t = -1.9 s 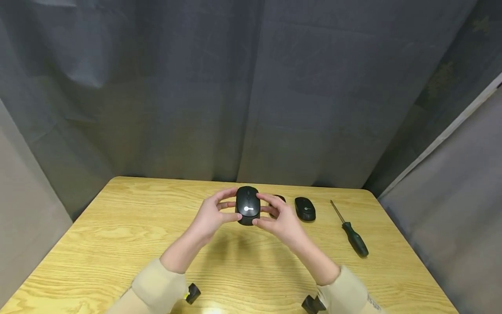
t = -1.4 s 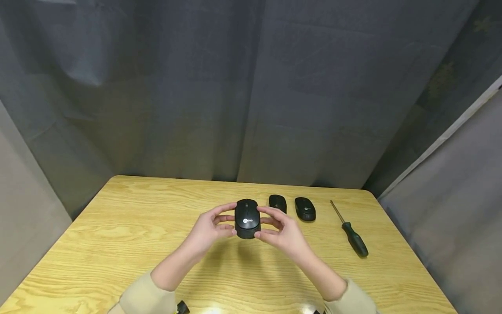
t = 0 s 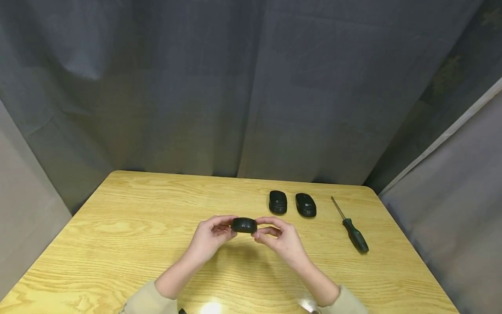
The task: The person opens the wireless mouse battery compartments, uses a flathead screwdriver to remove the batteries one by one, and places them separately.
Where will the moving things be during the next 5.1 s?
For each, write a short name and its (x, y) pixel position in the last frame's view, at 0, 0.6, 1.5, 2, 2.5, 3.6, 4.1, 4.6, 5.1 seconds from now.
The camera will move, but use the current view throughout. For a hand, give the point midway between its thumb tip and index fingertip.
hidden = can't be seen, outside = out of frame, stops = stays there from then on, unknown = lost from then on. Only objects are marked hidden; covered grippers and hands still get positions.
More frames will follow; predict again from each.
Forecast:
black wireless mouse: (244, 225) (244, 230) (244, 236) (243, 239) stops
right hand: (262, 227) (262, 228) (263, 227) (262, 228) (254, 225) (252, 226) (252, 228) (253, 227) (255, 220)

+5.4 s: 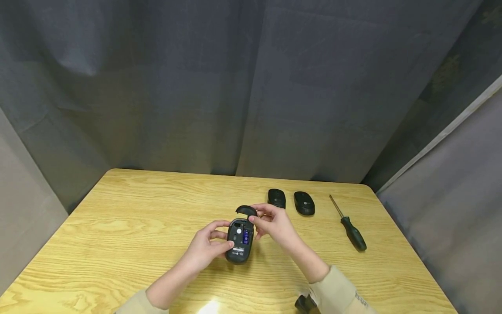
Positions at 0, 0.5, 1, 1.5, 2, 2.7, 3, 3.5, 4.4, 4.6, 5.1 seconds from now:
black battery cover: (249, 212) (249, 204) (243, 202) (240, 208) (240, 209) stops
right hand: (257, 212) (258, 201) (251, 200) (248, 205) (249, 207) (251, 208) (253, 206) (255, 204) (257, 215) (256, 221) (256, 231)

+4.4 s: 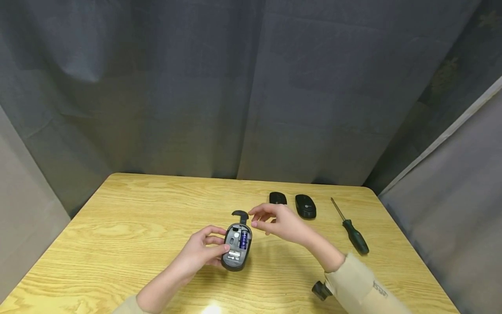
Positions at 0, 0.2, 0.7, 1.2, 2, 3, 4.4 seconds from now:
black wireless mouse: (236, 247) (237, 248) (240, 254) (242, 258) (249, 250) (244, 243) (239, 243)
left hand: (238, 238) (239, 239) (243, 243) (247, 245) (247, 242) stops
right hand: (257, 218) (257, 224) (257, 234) (258, 241) (267, 237) (266, 237) (276, 231)

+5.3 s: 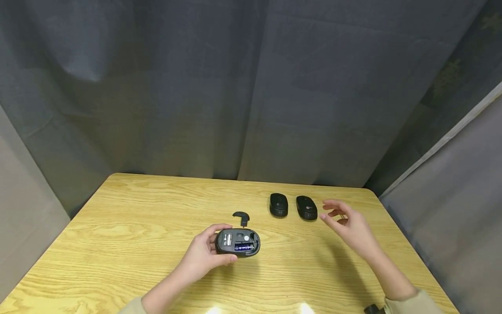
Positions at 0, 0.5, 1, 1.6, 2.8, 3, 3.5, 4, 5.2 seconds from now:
green-handled flathead screwdriver: (350, 229) (350, 229) (350, 229) (351, 229) (352, 224) (353, 220) (351, 214) (343, 212) (316, 214)
right hand: (327, 208) (343, 208) (349, 217) (352, 224) (354, 221) (354, 218) (351, 211) (341, 209) (315, 211)

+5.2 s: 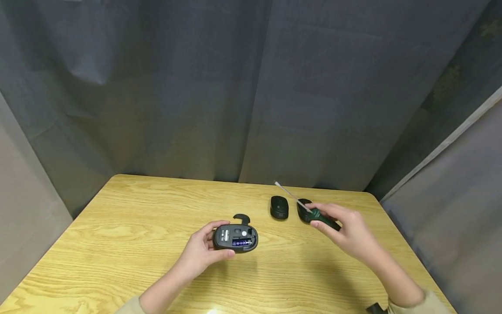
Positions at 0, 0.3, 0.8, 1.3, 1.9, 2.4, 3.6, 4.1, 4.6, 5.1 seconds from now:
green-handled flathead screwdriver: (315, 215) (309, 224) (304, 231) (301, 241) (299, 246) (297, 244) (293, 247) (288, 246) (292, 245) (294, 245)
right hand: (315, 214) (308, 222) (305, 228) (305, 241) (302, 246) (301, 245) (297, 247) (292, 247) (295, 244) (297, 244)

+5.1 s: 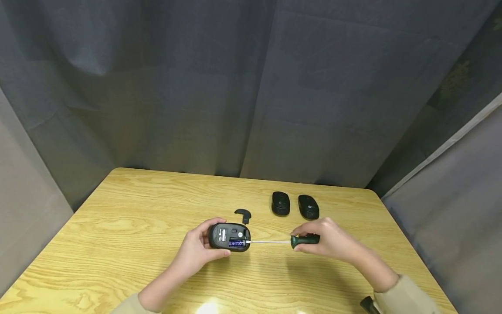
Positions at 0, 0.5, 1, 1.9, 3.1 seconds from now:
green-handled flathead screwdriver: (296, 242) (295, 242) (292, 242) (294, 240) (319, 226)
right hand: (300, 240) (300, 241) (298, 241) (301, 237) (324, 226)

